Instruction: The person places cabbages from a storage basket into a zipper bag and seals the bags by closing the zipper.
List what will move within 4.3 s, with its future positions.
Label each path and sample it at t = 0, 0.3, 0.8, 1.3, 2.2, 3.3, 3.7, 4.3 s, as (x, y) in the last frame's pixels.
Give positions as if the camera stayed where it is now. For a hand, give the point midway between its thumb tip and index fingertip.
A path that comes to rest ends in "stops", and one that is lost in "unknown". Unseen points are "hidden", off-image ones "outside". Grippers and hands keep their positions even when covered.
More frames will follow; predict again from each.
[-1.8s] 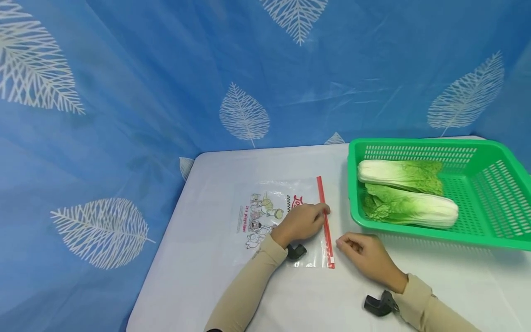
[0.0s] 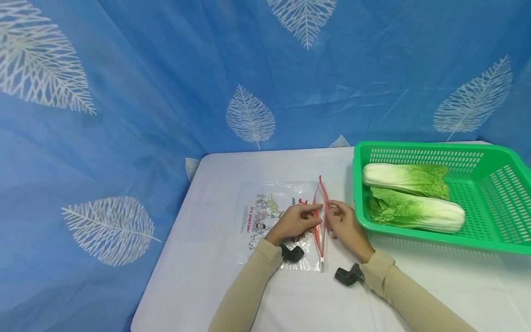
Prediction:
napa cabbage: (417, 211) (417, 211) (417, 211) (417, 211) (417, 211) (417, 211) (415, 209) (417, 200)
left hand: (325, 215) (322, 211) (314, 201) (301, 198) (307, 204) (305, 204) stops
right hand: (328, 207) (326, 211) (325, 211) (326, 209) (324, 217) (439, 200) (433, 206) (442, 190)

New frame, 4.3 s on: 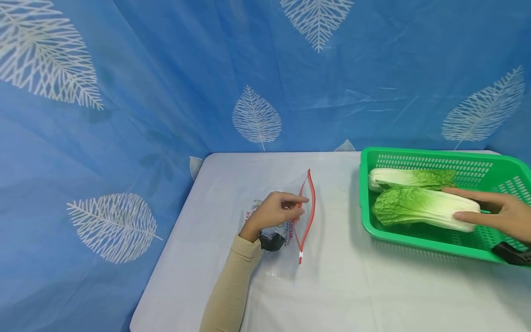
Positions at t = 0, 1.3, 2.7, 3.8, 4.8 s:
clear printed zipper bag with red seal: (276, 223) (274, 227) (260, 201) (271, 221) (269, 221)
napa cabbage: (425, 207) (350, 216) (331, 207) (329, 193) (304, 209)
left hand: (308, 208) (305, 210) (298, 205) (293, 203) (295, 193)
right hand: (450, 199) (385, 212) (351, 218) (356, 183) (321, 210)

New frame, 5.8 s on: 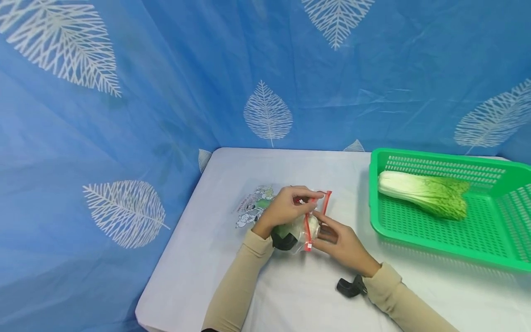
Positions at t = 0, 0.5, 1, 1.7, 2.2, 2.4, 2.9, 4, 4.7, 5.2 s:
clear printed zipper bag with red seal: (278, 217) (278, 219) (277, 225) (278, 225) (279, 224) (279, 224) (279, 223) (279, 225) (273, 225) (269, 223)
napa cabbage: (288, 225) (278, 227) (271, 229) (271, 229) (271, 229) (271, 229) (271, 229) (271, 229) (268, 229) (266, 229)
napa cabbage: (423, 192) (423, 192) (423, 192) (423, 192) (423, 192) (423, 192) (424, 192) (440, 171) (374, 213) (335, 221)
left hand: (322, 201) (326, 202) (321, 202) (316, 202) (316, 203) (317, 203) (317, 203) (317, 203) (310, 197) (307, 196)
right hand: (314, 229) (306, 234) (329, 236) (407, 216) (444, 179) (438, 183) (433, 189) (458, 163) (388, 205) (342, 215)

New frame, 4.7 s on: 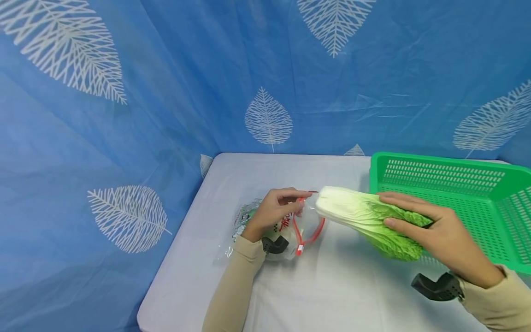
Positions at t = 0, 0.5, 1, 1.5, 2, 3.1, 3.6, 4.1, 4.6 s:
clear printed zipper bag with red seal: (274, 229) (270, 227) (267, 226) (262, 221) (262, 221) (266, 223) (262, 224) (263, 224) (263, 228)
napa cabbage: (269, 232) (267, 233) (265, 230) (263, 228) (263, 227) (264, 228) (261, 229) (260, 229) (256, 234)
napa cabbage: (371, 217) (334, 224) (313, 217) (307, 214) (306, 212) (301, 215) (299, 217) stops
right hand: (386, 209) (342, 218) (324, 211) (325, 207) (312, 224) (316, 211) (311, 214) (312, 213) (308, 212)

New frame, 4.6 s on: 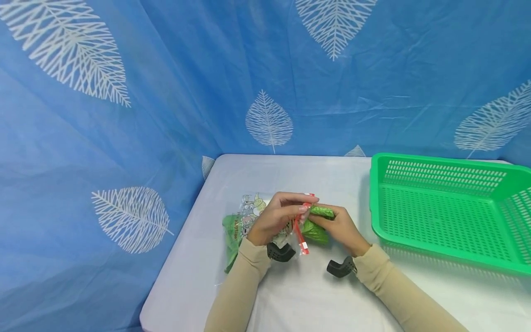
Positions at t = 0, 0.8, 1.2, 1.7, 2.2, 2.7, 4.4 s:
clear printed zipper bag with red seal: (264, 229) (285, 214) (299, 226) (305, 226) (311, 227) (311, 218) (318, 188)
napa cabbage: (257, 234) (282, 233) (297, 240) (306, 242) (310, 241) (309, 233) (315, 212)
napa cabbage: (297, 219) (303, 190) (312, 188) (311, 190) (318, 189) (315, 185) (318, 173)
left hand: (313, 205) (272, 165) (281, 166) (285, 167) (293, 168) (289, 156) (292, 136)
right hand: (309, 213) (357, 195) (344, 195) (336, 190) (348, 182) (346, 168) (339, 128)

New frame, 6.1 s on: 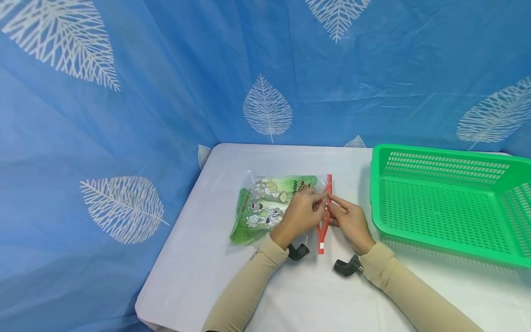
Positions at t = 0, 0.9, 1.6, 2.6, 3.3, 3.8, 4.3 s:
clear printed zipper bag with red seal: (280, 210) (286, 214) (287, 215) stops
left hand: (327, 198) (316, 252) (331, 265) (331, 268) (336, 271) stops
right hand: (329, 198) (344, 250) (332, 261) (329, 258) (333, 239) (336, 219) (337, 202)

